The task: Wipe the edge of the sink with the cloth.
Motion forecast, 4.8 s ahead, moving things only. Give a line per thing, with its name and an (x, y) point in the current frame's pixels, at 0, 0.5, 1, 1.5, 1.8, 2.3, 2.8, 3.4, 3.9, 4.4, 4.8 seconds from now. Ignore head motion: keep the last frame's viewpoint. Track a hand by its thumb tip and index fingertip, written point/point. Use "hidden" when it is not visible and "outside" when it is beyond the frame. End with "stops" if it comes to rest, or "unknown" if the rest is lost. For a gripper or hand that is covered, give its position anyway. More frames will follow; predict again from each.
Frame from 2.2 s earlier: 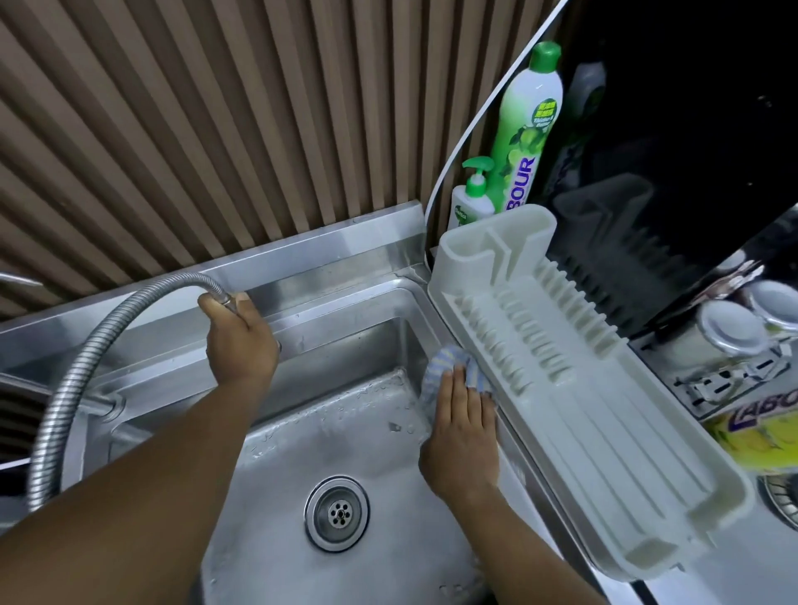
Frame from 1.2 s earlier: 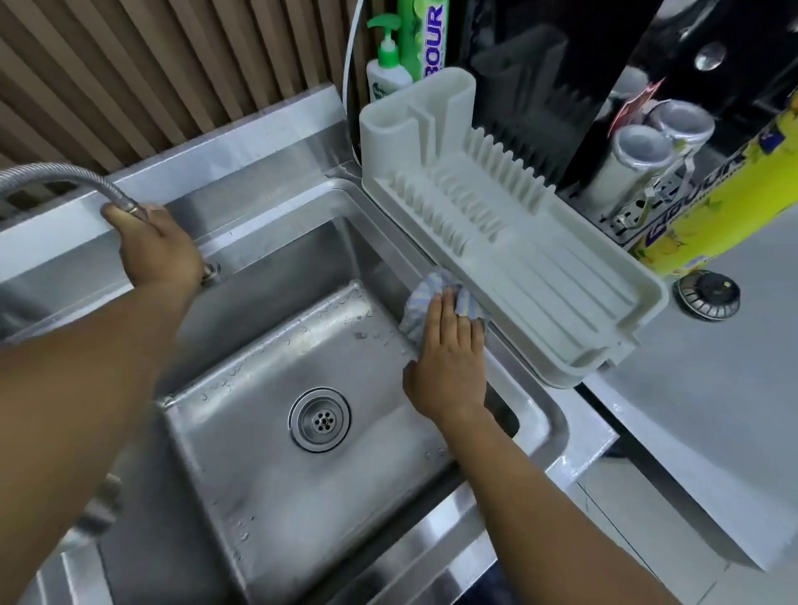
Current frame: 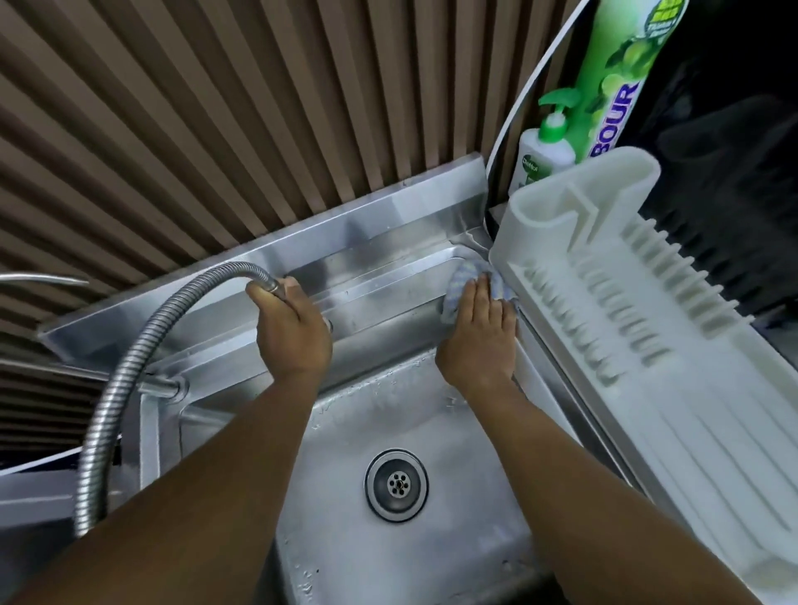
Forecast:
blue and white striped cloth: (471, 286) (532, 384) (564, 431) (564, 422) (610, 517) (571, 447) (500, 321) (494, 300) (491, 314) (453, 259) (390, 282)
left hand: (283, 283)/(267, 281) (298, 291)/(278, 288) (469, 366)/(470, 310) (463, 400)/(526, 352) (460, 399)/(524, 353) (457, 398)/(524, 354) (448, 347)/(475, 292) (438, 341)/(471, 287) (367, 333)/(364, 310) (311, 315)/(307, 312) (304, 315)/(305, 317)
right hand: (447, 336)/(478, 278) (491, 456)/(535, 389) (518, 491)/(575, 435) (509, 472)/(572, 420) (548, 569)/(621, 519) (525, 511)/(581, 452) (474, 384)/(506, 324) (466, 369)/(493, 309) (471, 378)/(498, 320) (414, 311)/(447, 248) (403, 335)/(382, 281)

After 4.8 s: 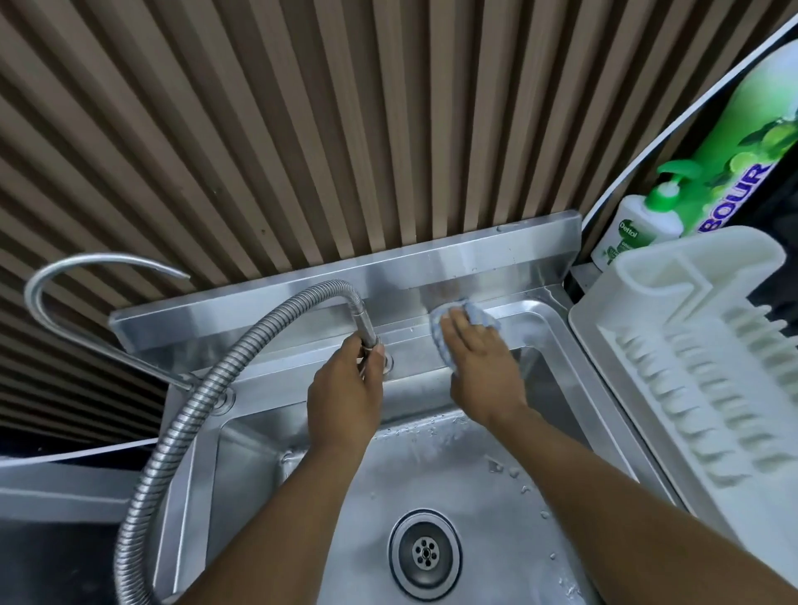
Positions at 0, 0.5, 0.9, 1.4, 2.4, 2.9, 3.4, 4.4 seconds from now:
blue and white striped cloth: (458, 326) (442, 436) (551, 249) (434, 260) (474, 250) (504, 243) (481, 278) (439, 323)
right hand: (462, 384)/(450, 323) (455, 412)/(429, 411) (544, 243)/(577, 216) (404, 285)/(411, 249) (439, 256)/(475, 225) (463, 246)/(501, 214) (527, 250)/(558, 274) (407, 348)/(433, 323)

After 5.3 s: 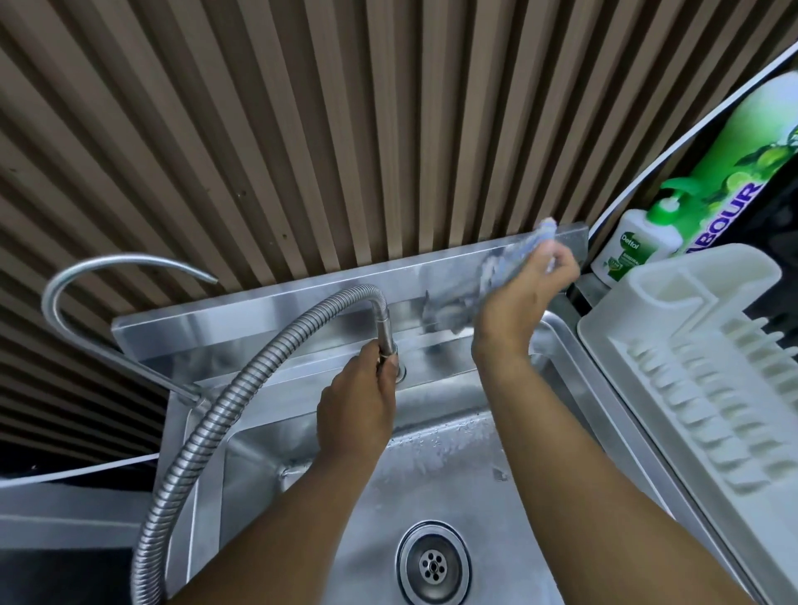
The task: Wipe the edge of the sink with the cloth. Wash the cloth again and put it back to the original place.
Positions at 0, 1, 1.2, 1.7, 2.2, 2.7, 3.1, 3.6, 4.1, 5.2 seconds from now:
blue and white striped cloth: (501, 272) (552, 249) (483, 262) (542, 265) (515, 311) (438, 353) (478, 491) outside outside outside
left hand: (388, 357)/(387, 357) (391, 359)/(392, 357) (390, 360)/(391, 360) (390, 358)/(389, 356) (390, 358)/(389, 357) (390, 358)/(385, 357) (494, 480)/(426, 362) outside/(452, 566) outside outside
right hand: (546, 246)/(541, 241) (565, 234)/(596, 243) (437, 272)/(484, 249) (571, 244)/(585, 265) (519, 305)/(573, 303) (444, 407)/(430, 371) (460, 441)/(469, 441) outside outside outside

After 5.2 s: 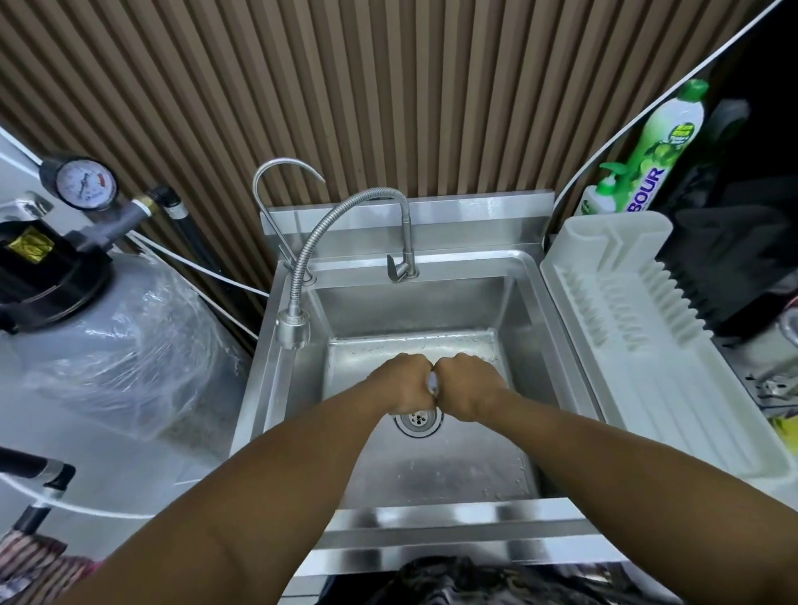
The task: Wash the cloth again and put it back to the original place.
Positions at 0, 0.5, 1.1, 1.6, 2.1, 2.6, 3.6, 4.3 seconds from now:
blue and white striped cloth: (433, 383) (455, 392) (439, 385) (427, 380) (404, 351) (406, 327) (423, 314) (449, 203)
left hand: (425, 402)/(423, 399) (428, 377)/(424, 359) (412, 385)/(413, 381) (418, 390)/(415, 388) (408, 385)/(402, 374) (403, 317)/(406, 321) (429, 275)/(422, 292) (415, 252)/(412, 247)
right hand: (446, 389)/(444, 385) (422, 408)/(426, 401) (432, 384)/(433, 386) (427, 371)/(427, 356) (410, 350)/(409, 319) (402, 313)/(403, 309) (415, 302)/(420, 302) (429, 226)/(441, 206)

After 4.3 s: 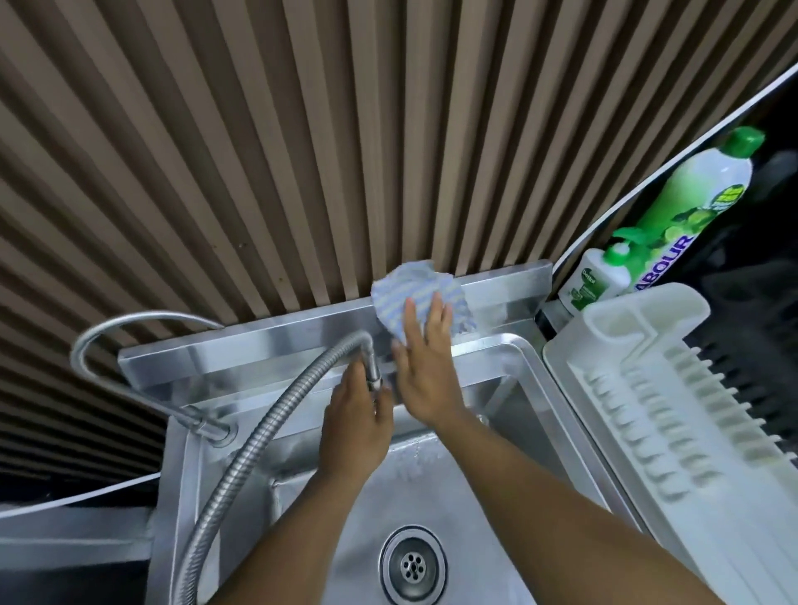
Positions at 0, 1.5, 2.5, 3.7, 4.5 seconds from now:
blue and white striped cloth: (420, 299) (454, 327) (422, 297) (527, 307) (413, 354)
left hand: (385, 385)/(379, 374) (375, 370)/(380, 386) (387, 373)/(384, 365) stops
right hand: (399, 339)/(409, 302) (448, 306)/(450, 315) (419, 318)/(423, 290) (492, 283)/(520, 296) (397, 384)/(399, 373)

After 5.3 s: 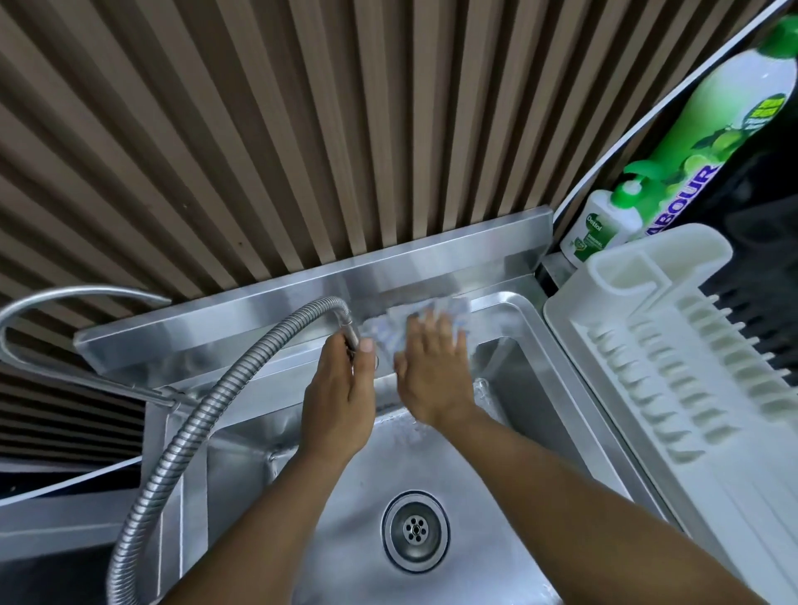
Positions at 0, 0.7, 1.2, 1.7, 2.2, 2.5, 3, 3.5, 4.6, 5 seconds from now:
blue and white striped cloth: (411, 324) (460, 316) (510, 290) (448, 333) (398, 375) (403, 372) (406, 521) (296, 420) outside outside
left hand: (364, 340)/(368, 352) (365, 340)/(367, 353) (365, 339)/(369, 352) (359, 340)/(368, 356) (356, 339)/(367, 356) (336, 333)/(352, 326) (415, 505)/(400, 456) (261, 420)/(263, 422) outside outside
right hand: (404, 349)/(419, 313) (433, 342)/(452, 320) (477, 296)/(512, 289) (417, 352)/(442, 331) (408, 323)/(390, 348) (417, 389)/(405, 379) (409, 541)/(376, 512) (430, 344)/(428, 346) (395, 585)/outside outside

